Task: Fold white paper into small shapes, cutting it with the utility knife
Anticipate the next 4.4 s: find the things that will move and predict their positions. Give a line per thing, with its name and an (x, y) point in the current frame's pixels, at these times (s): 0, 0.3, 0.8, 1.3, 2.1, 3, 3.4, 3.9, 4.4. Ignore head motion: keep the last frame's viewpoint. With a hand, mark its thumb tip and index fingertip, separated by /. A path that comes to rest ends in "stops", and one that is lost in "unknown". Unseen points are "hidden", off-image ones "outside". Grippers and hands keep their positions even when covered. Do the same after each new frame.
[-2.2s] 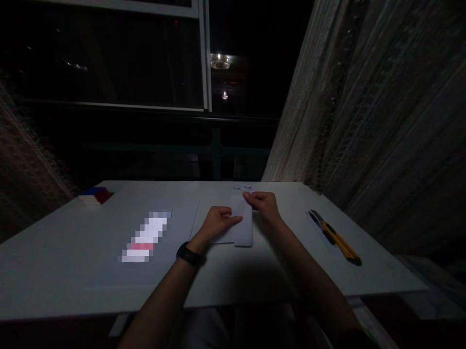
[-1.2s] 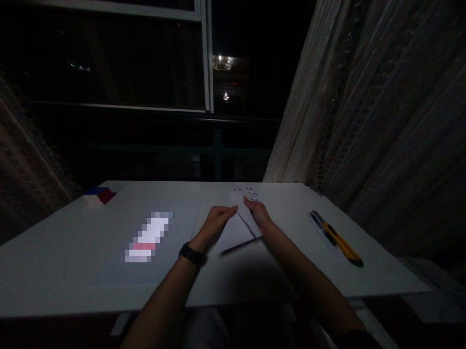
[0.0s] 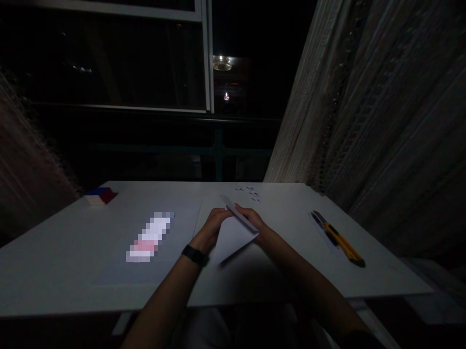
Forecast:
folded white paper: (236, 230) (234, 230) (234, 226) (232, 222) (233, 222) (240, 209) (242, 215) (243, 219) (243, 226)
left hand: (238, 211)/(237, 218) (238, 210)/(237, 217) (232, 201)/(235, 212) (236, 208)/(235, 217) (236, 211)/(233, 218) (234, 211)/(241, 206) (241, 213)/(242, 216) (244, 216)/(240, 224) (245, 216)/(231, 225)
right hand: (234, 206)/(229, 213) (234, 205)/(234, 218) (236, 204)/(238, 217) (238, 210)/(239, 220) (238, 210)/(238, 222) (246, 206)/(245, 205) (248, 202)/(248, 203) (249, 199)/(251, 204) (249, 195)/(250, 206)

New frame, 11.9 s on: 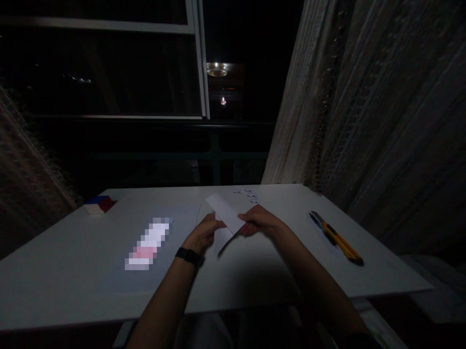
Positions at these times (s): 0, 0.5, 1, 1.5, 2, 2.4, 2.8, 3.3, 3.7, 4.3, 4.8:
folded white paper: (226, 222) (226, 220) (225, 222) (225, 224) (223, 223) (224, 223) (231, 224) (233, 218) (236, 218) (236, 230) (235, 234)
right hand: (237, 217)/(239, 227) (239, 215)/(241, 222) (237, 218)/(237, 225) (236, 222)/(237, 227) (234, 219)/(240, 229) (234, 219)/(244, 229) (235, 218)/(240, 224) (237, 215)/(240, 218) (240, 210)/(242, 213) (240, 205)/(246, 213) (241, 202)/(246, 214)

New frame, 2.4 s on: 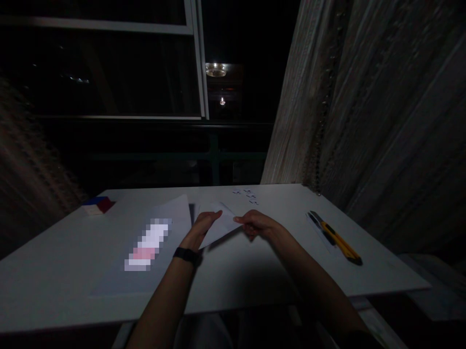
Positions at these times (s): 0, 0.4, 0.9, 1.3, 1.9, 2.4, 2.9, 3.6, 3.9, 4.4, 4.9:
folded white paper: (223, 223) (230, 224) (232, 218) (235, 218) (235, 230) (234, 235) (225, 228) (224, 222) stops
left hand: (225, 211)/(221, 220) (231, 213)/(229, 223) (231, 211)/(228, 220) (233, 212)/(235, 215) (237, 217)/(229, 226) (236, 220)/(234, 226) (226, 216)/(223, 219) (226, 210)/(225, 214) (228, 213)/(225, 215) (226, 212)/(224, 214) (227, 212)/(227, 212)
right hand: (234, 219)/(243, 229) (234, 218)/(239, 225) (236, 215)/(239, 218) (239, 210)/(242, 214) (239, 205)/(245, 213) (240, 202)/(245, 214) (232, 217)/(233, 224) (231, 219)/(232, 227) (231, 222)/(236, 229) (231, 218)/(239, 228) (233, 213)/(239, 221)

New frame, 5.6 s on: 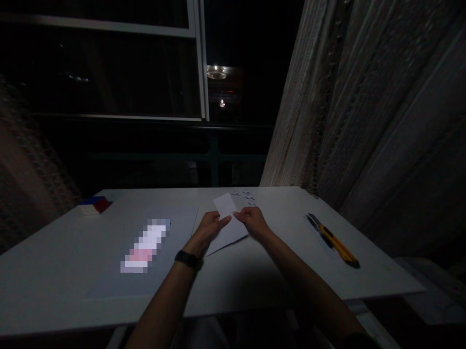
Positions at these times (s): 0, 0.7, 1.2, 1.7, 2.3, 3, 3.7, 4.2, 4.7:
folded white paper: (229, 225) (233, 233) (235, 240) (235, 240) (234, 239) (233, 237) (226, 229) (238, 245) (244, 244)
left hand: (234, 218)/(232, 218) (238, 226)/(236, 228) (241, 235)/(239, 237) (240, 235)/(237, 236) (238, 233)/(234, 234) (237, 231)/(235, 231) (229, 218)/(231, 223) (231, 221)/(228, 220) (234, 228)/(230, 229)
right hand: (234, 214)/(240, 221) (235, 211)/(245, 218) (240, 206)/(249, 217) (242, 202)/(246, 218) (237, 221)/(247, 223) (249, 197)/(247, 219) (233, 215)/(237, 220) (237, 235)/(246, 236) (248, 230)/(246, 230)

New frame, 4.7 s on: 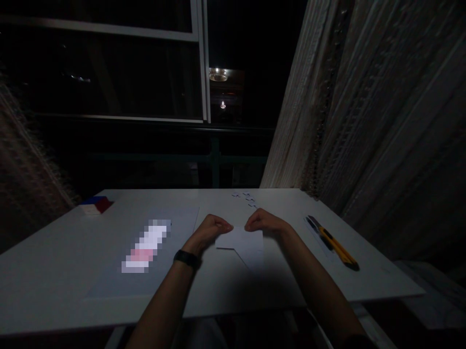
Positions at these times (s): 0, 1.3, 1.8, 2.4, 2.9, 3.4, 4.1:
folded white paper: (245, 245) (249, 252) (273, 243) (253, 252) (251, 248) (250, 231) (261, 225)
left hand: (234, 229)/(231, 230) (241, 236)/(241, 238) (240, 237)/(239, 240) (244, 236)/(240, 241) (241, 234)/(236, 240) (236, 223)/(236, 228) (231, 215)/(230, 222)
right hand: (248, 231)/(246, 231) (247, 233)/(248, 235) (273, 225)/(273, 225) (249, 238)/(249, 239) (278, 229)/(275, 233) (258, 233)/(253, 224) (266, 223)/(265, 222)

